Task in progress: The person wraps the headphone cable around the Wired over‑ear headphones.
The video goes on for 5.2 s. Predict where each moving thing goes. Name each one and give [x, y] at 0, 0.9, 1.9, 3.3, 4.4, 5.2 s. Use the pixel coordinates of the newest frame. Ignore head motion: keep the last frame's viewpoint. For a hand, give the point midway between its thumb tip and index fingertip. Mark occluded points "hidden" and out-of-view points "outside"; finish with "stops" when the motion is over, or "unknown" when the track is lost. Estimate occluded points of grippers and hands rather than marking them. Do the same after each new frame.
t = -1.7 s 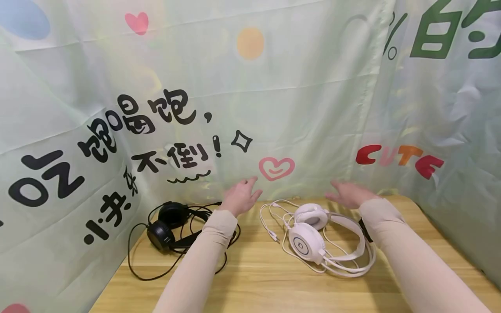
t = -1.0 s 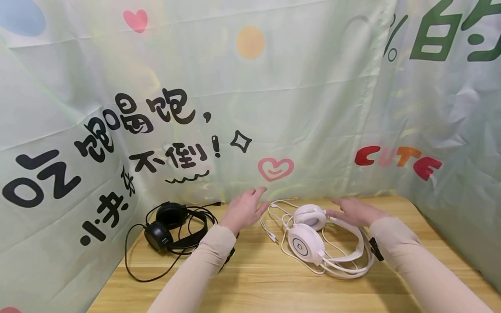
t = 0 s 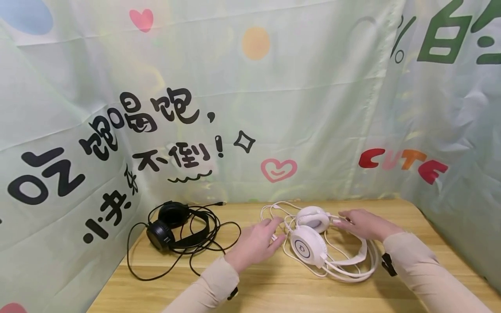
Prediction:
white wired over-ear headphones: [326, 243] [327, 246] [325, 249] [320, 250] [312, 251] [302, 251]
left hand: [290, 230] [310, 266] [310, 267] [301, 263] [292, 246] [283, 239]
right hand: [342, 221] [351, 234] [352, 237] [354, 254] [347, 264] [335, 274]

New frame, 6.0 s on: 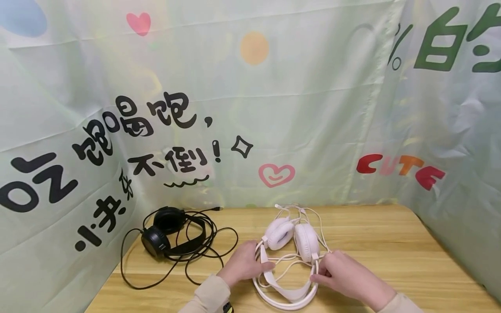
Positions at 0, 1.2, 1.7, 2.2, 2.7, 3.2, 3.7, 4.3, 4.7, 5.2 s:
white wired over-ear headphones: [288, 258] [278, 258] [277, 255] [277, 252] [279, 249] [280, 246] [279, 245] [267, 234] [264, 231] [262, 231]
left hand: [274, 261] [254, 272] [249, 259] [249, 251] [259, 236] [259, 234] [257, 234] [242, 226] [235, 223] [232, 223]
right hand: [323, 286] [303, 297] [297, 299] [295, 300] [292, 301] [287, 298] [289, 300] [299, 300] [316, 272] [320, 228]

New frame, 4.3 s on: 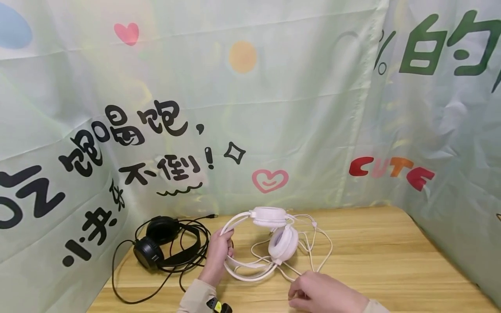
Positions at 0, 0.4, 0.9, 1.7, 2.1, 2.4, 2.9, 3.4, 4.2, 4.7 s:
white wired over-ear headphones: [262, 241] [259, 238] [257, 237] [256, 244] [259, 254] [260, 269] [257, 269] [260, 272] [262, 271] [265, 271]
left hand: [237, 233] [230, 231] [226, 230] [225, 234] [228, 238] [234, 244] [232, 245] [231, 251] [238, 247] [244, 245]
right hand: [296, 308] [312, 278] [315, 233] [306, 233] [319, 232] [328, 231] [329, 225] [321, 218] [303, 208] [298, 200]

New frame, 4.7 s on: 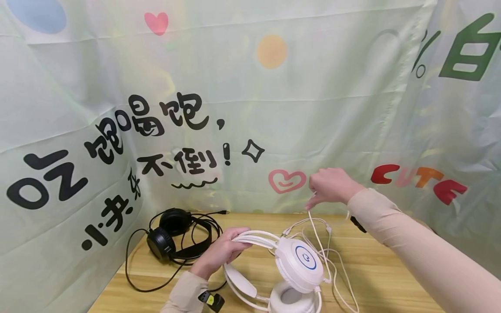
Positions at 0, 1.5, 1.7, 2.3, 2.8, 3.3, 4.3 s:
white wired over-ear headphones: [279, 274] [286, 259] [284, 253] [279, 245] [278, 242] [280, 247] [292, 273]
left hand: [258, 245] [268, 235] [264, 230] [258, 224] [256, 223] [252, 227] [264, 244]
right hand: [317, 205] [272, 215] [272, 221] [270, 230] [280, 220] [293, 196] [300, 173]

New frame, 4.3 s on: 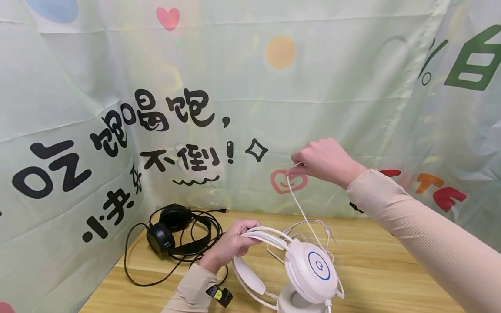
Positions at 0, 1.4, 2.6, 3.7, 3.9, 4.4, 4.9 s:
white wired over-ear headphones: [293, 272] [297, 272] [269, 228] [268, 214] [268, 212] stops
left hand: [265, 243] [281, 237] [247, 207] [240, 204] stops
right hand: [304, 173] [267, 203] [288, 240] [282, 273] [282, 275] [283, 276] [288, 272]

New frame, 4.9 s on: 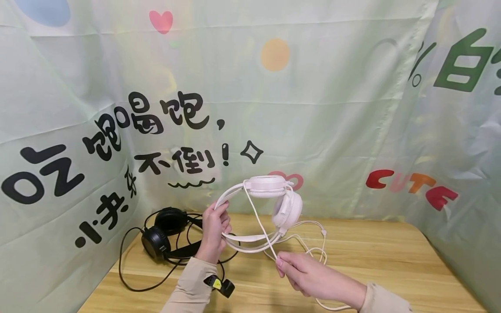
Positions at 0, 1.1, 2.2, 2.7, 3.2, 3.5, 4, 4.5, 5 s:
white wired over-ear headphones: [261, 211] [257, 212] [253, 209] [247, 205] [248, 205] [250, 206] [257, 210] [264, 216] [270, 223]
left hand: [232, 206] [228, 212] [224, 211] [218, 209] [220, 209] [221, 209] [226, 214] [232, 221] [238, 226]
right hand: [283, 274] [298, 257] [305, 256] [322, 256] [330, 245] [332, 242] [338, 236] [344, 228] [345, 219]

